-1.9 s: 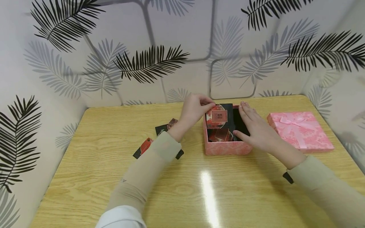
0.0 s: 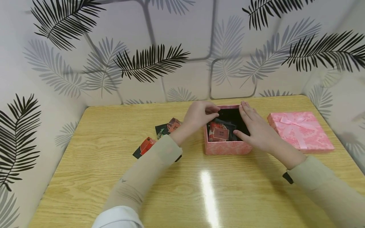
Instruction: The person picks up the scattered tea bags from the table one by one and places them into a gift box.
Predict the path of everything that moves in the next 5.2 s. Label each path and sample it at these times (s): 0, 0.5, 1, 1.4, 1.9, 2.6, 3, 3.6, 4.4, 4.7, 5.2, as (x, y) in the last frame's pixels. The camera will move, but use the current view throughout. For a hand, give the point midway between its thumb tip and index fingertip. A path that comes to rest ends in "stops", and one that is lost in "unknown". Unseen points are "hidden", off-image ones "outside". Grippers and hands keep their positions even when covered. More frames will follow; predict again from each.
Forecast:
left hand: (217, 112) (205, 111) (188, 112) (175, 114) (159, 117) (152, 129) (152, 135) (155, 139) (156, 142) stops

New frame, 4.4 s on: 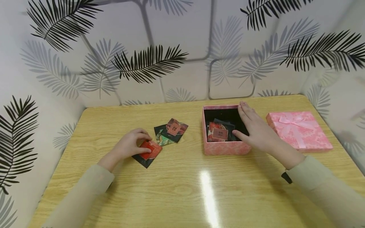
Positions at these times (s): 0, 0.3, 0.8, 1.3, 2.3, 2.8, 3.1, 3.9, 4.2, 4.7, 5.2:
bright red and black tea bag: (148, 154) (147, 154) (147, 153) (148, 150) (147, 142) (150, 133) (158, 125) (187, 112) (201, 111) (217, 116) (221, 124)
left hand: (155, 143) (155, 143) (153, 145) (152, 141) (147, 130) (148, 121) (155, 113) (181, 100) (194, 100) (211, 104) (217, 112)

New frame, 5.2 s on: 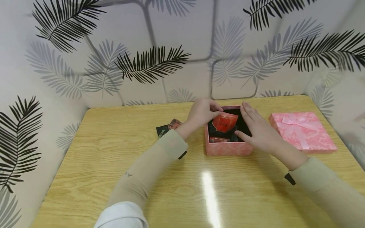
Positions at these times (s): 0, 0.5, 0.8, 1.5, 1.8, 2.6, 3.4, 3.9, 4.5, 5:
bright red and black tea bag: (224, 125) (224, 130) stops
left hand: (220, 112) (221, 116) (219, 114) (203, 107) (192, 106) (173, 111) (173, 117) (175, 119) (173, 117) (168, 113)

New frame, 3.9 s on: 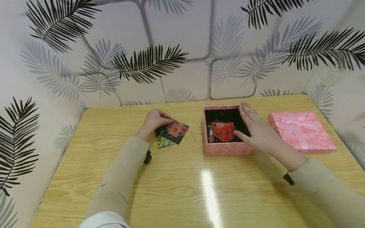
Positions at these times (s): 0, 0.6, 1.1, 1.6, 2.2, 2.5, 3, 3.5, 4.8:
brown and black tea bag: (176, 131) (173, 130) (170, 125) (170, 120) (183, 111) (192, 108) (210, 110) (220, 119) (227, 133)
left hand: (174, 119) (171, 117) (166, 113) (167, 108) (177, 99) (185, 96) (202, 99) (214, 106) (218, 114)

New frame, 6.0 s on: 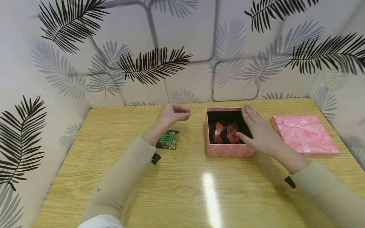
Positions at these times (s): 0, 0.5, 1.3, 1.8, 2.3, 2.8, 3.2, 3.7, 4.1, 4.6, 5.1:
green and black tea bag: (168, 140) (168, 140) (168, 140) (168, 140) (168, 140) (166, 138) (165, 137) (163, 136) (164, 133) (165, 126) (174, 117)
left hand: (190, 113) (179, 114) (168, 121) (166, 127) (166, 131) (167, 132) (166, 132) (163, 129) (162, 126) (161, 119) (167, 109)

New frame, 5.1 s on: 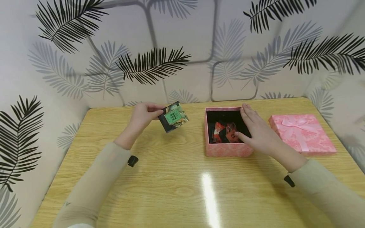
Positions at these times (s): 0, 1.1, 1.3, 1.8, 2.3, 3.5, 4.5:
green and black tea bag: (173, 117) (220, 116) (224, 121) (226, 129) (226, 131) (227, 136) (227, 136)
left hand: (166, 110) (211, 107) (215, 111) (221, 118) (222, 120) (221, 119) (215, 119)

